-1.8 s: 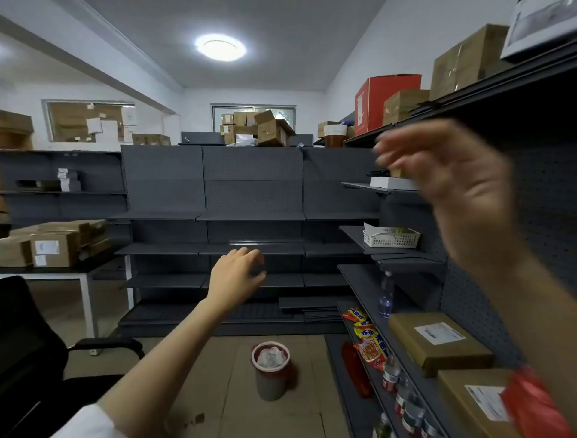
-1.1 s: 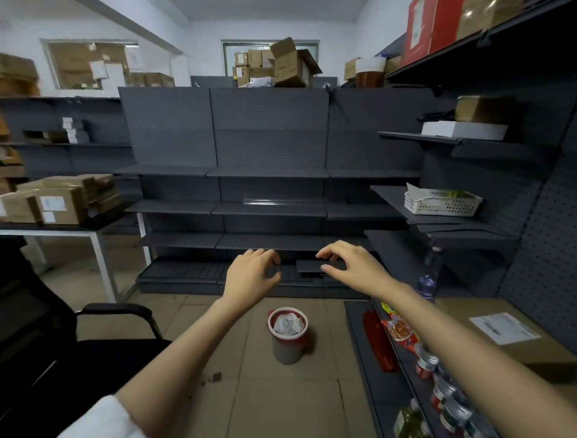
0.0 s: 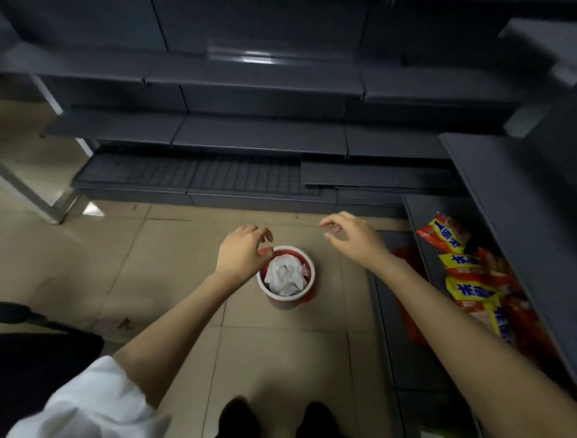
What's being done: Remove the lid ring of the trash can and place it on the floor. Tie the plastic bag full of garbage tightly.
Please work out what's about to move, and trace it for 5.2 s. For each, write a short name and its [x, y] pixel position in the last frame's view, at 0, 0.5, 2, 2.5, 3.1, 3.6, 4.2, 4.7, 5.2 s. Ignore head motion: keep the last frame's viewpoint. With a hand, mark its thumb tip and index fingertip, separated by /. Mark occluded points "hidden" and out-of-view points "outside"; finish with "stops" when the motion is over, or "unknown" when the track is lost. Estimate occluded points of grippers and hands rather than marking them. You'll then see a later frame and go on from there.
white plastic lid ring: [286, 273] [284, 277] [216, 295] [222, 325] [230, 324] stops
left hand: [270, 247]/[270, 238] [268, 265]/[267, 260] [190, 302]/[188, 293] [208, 329]/[201, 322] [216, 279]/[212, 271] [271, 272]/[272, 264] [274, 283]/[277, 273] [260, 283]/[262, 278] [261, 272]/[261, 268]
right hand: [327, 234]/[321, 227] [306, 261]/[303, 254] [243, 279]/[236, 272] [245, 316]/[239, 307] [235, 281]/[230, 273] [305, 277]/[301, 270] [317, 294]/[316, 288] [310, 283]/[314, 283] [314, 275]/[317, 281]

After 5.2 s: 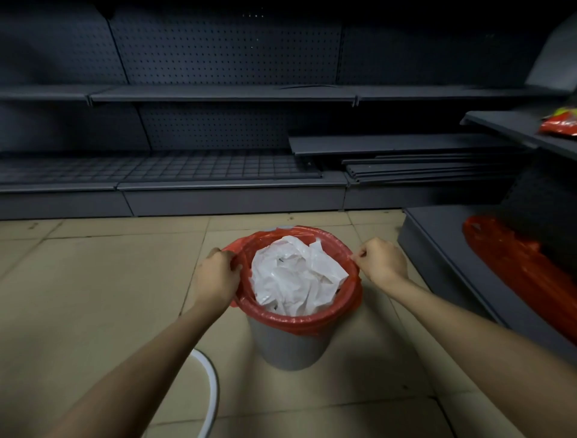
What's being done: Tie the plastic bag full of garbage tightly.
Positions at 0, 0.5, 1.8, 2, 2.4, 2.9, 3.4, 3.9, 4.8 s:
red garbage bag full of paper: [296, 278] [298, 275] [294, 277] [295, 277] [302, 265] [301, 250] [303, 264] [306, 262] [297, 261]
left hand: [237, 262]/[235, 258] [245, 248]/[248, 252] [216, 252]/[217, 239] [225, 248]/[226, 240] [228, 220]/[233, 219] [244, 188]/[254, 186] [244, 247]/[232, 222] [247, 222]/[245, 221] [246, 204]/[238, 208]
right hand: [350, 255]/[359, 268] [341, 235]/[339, 241] [358, 257]/[366, 254] [364, 251]/[368, 249] [363, 207]/[354, 204] [338, 160]/[330, 158] [346, 208]/[346, 204] [350, 215]/[356, 202] [322, 193]/[317, 192]

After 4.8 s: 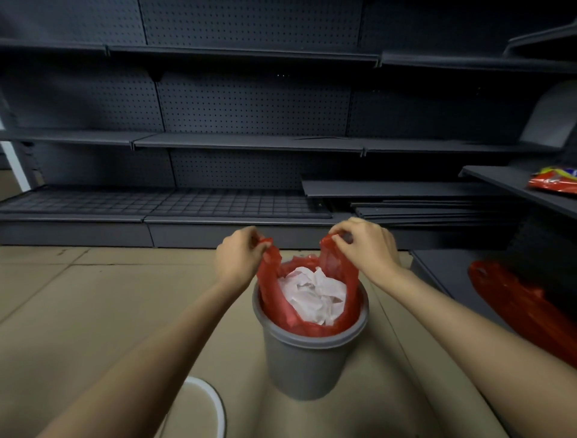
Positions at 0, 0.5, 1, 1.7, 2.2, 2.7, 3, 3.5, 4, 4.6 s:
red garbage bag full of paper: [310, 294] [313, 295] [311, 301] [310, 308] [313, 311] [311, 314] [311, 313] stops
left hand: [268, 240]/[261, 243] [324, 245]/[314, 229] [312, 256]/[307, 254] [311, 283]/[304, 262] [303, 289]/[311, 267] [297, 290]/[301, 277] [306, 281]/[306, 272] [309, 284]/[314, 276] [307, 282]/[307, 285] [304, 279]/[307, 277]
right hand: [334, 234]/[330, 233] [318, 228]/[316, 225] [313, 255]/[313, 250] [313, 263]/[313, 259] [317, 267]/[313, 261] [314, 289]/[311, 277] [318, 293]/[314, 291] [310, 283]/[309, 276] [312, 282]/[309, 272] [310, 279]/[309, 269]

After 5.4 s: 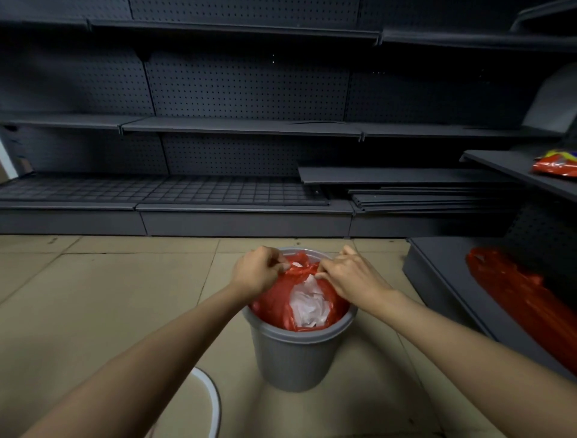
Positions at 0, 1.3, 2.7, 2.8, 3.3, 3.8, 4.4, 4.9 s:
red garbage bag full of paper: [300, 296] [296, 302] [298, 297] [298, 297] [301, 301] [298, 300] [302, 307] [302, 309]
left hand: [287, 265]/[286, 267] [259, 280]/[254, 275] [304, 248]/[302, 245] [309, 253]/[305, 246] [308, 262]/[301, 256] [300, 258]/[286, 265] [302, 276]/[307, 268] [289, 278]/[290, 274]
right hand: [313, 275]/[321, 272] [329, 283]/[326, 272] [314, 240]/[312, 239] [315, 241]/[312, 238] [299, 261]/[307, 244] [319, 247]/[320, 243] [308, 247]/[309, 245] [297, 281]/[302, 251]

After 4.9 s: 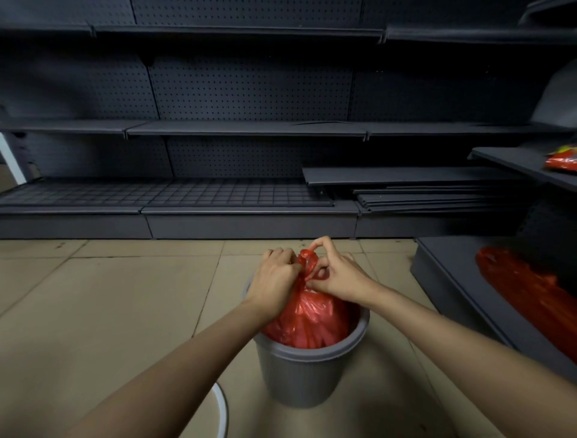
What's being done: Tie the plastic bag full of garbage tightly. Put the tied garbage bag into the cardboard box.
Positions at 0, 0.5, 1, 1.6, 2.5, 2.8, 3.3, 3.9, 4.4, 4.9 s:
red garbage bag full of paper: [309, 312] [308, 312] [307, 313] [305, 315] [305, 316] [303, 314] [302, 314] [300, 98] outside hidden
left hand: [295, 281]/[297, 276] [298, 277]/[305, 273] [305, 283]/[307, 268] [305, 282]/[299, 264] [295, 278]/[298, 276] [285, 283]/[288, 281] [286, 240]/[285, 238] outside unknown
right hand: [304, 283]/[308, 253] [306, 283]/[311, 264] [309, 284]/[313, 270] [308, 285]/[311, 279] [309, 282]/[313, 281] [316, 297]/[324, 297] [306, 252]/[307, 249] outside unknown

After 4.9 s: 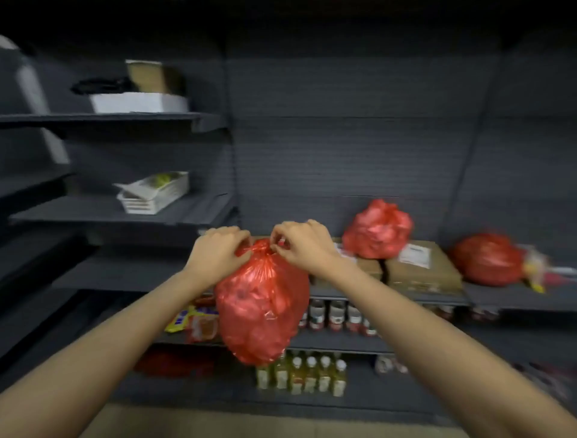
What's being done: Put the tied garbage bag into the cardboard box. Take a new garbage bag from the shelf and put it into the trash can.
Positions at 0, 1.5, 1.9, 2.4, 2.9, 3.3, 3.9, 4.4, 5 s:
red garbage bag full of paper: [262, 303] outside outside outside hidden hidden hidden hidden hidden
left hand: [253, 251]/[248, 246] outside outside outside outside [484, 388]/[475, 382] outside [61, 419]/[58, 417] [112, 418]/[108, 415]
right hand: [274, 247]/[274, 244] outside outside outside outside [484, 341]/[469, 332] [223, 404]/[212, 403] [96, 387]/[93, 383] [132, 392]/[130, 389]

